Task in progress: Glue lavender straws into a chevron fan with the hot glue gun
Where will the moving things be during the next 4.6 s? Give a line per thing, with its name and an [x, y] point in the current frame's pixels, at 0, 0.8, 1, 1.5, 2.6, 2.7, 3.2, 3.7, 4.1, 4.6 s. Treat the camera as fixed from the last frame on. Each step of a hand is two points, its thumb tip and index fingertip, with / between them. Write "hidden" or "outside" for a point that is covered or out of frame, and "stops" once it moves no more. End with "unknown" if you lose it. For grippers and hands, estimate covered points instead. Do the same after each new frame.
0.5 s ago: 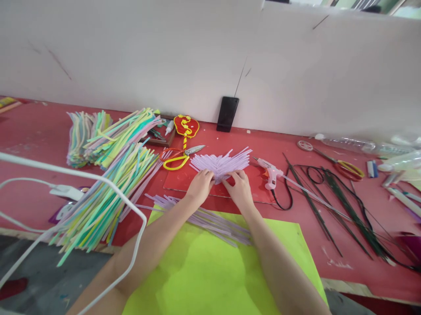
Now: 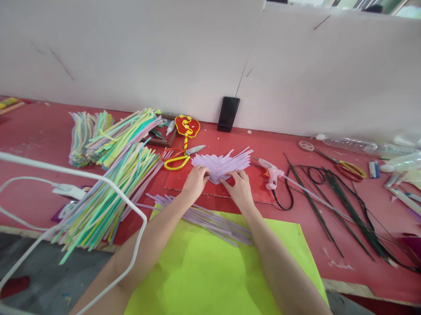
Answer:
left hand: [207, 177]/[209, 176] [205, 178]/[209, 177] [206, 178]/[209, 176] [207, 178]/[210, 176] [207, 178]/[211, 175] [207, 178]/[211, 175] [207, 179]/[211, 177] [207, 178]/[211, 177] [219, 202]/[213, 182] [217, 204]/[211, 184]

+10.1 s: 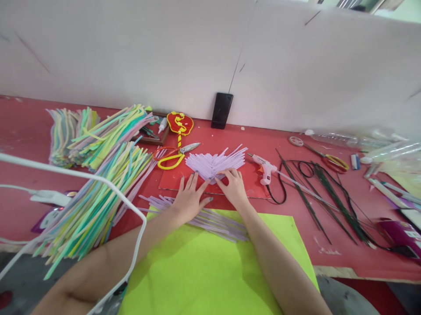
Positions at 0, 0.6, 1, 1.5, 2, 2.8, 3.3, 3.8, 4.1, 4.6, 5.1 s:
pink hot glue gun: [266, 167] [266, 167] [266, 167] [266, 167] [266, 167] [266, 167] [266, 167] [266, 167] [266, 167] [267, 167] [273, 159]
bent lavender straw: hidden hidden hidden [236, 176] [215, 183] hidden hidden hidden [230, 176] stops
left hand: [209, 197]/[207, 179] [211, 199]/[208, 180] [201, 185]/[205, 181] [204, 185]/[207, 183] [207, 189]/[210, 176] [210, 197]/[209, 178] [211, 201]/[212, 182] [211, 200]/[212, 182] [210, 201]/[212, 183] [211, 202]/[215, 185] [211, 202]/[215, 186]
right hand: [218, 178]/[217, 174] [217, 178]/[218, 174] [219, 179]/[218, 175] [215, 183]/[212, 184] [216, 181]/[213, 184] [216, 182]/[213, 183] [218, 181]/[216, 182] [218, 181]/[217, 181] [255, 167]/[253, 169] [262, 174]/[267, 175] [267, 170]/[270, 169]

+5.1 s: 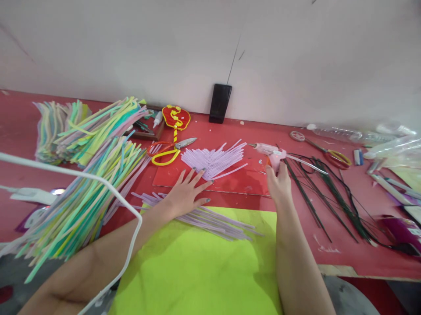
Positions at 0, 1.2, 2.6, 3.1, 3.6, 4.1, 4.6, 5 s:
pink hot glue gun: [272, 154] [235, 169] [245, 167] [248, 167] [250, 166] [252, 165] [254, 166] [257, 165]
right hand: [266, 166]/[269, 165] [238, 180]/[241, 172] [245, 179]/[249, 174] [248, 178]/[252, 173] [249, 178]/[254, 173] [252, 177]/[257, 172] [253, 177]/[258, 172] [255, 177]/[260, 172]

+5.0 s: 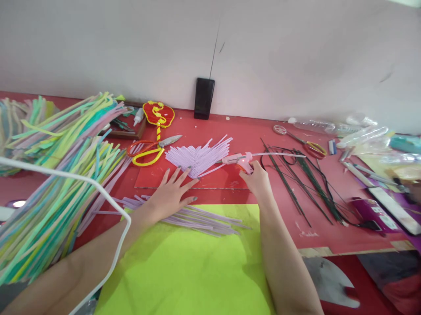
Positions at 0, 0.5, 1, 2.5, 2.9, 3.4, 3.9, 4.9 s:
pink hot glue gun: [241, 160] [244, 160] [249, 159] [262, 165] stops
right hand: [241, 172]/[245, 166] [242, 172]/[247, 167] [246, 170]/[252, 167] [213, 168]/[209, 165] [213, 167]/[209, 165] [202, 174]/[199, 170] [201, 175]/[196, 171] [224, 162]/[216, 158]

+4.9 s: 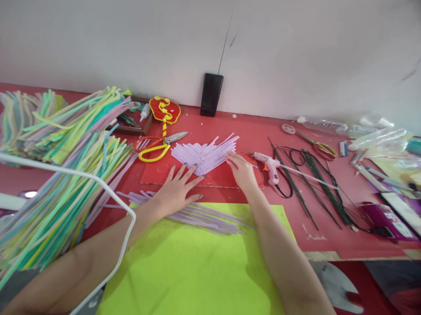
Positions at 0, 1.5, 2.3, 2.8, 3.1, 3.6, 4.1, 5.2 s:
right hand: [230, 161]/[223, 156] [228, 161]/[222, 158] [228, 162]/[222, 157] [223, 170]/[210, 158] [221, 169]/[213, 159] [220, 168]/[213, 163] [221, 167]/[214, 161] [230, 164]/[224, 156]

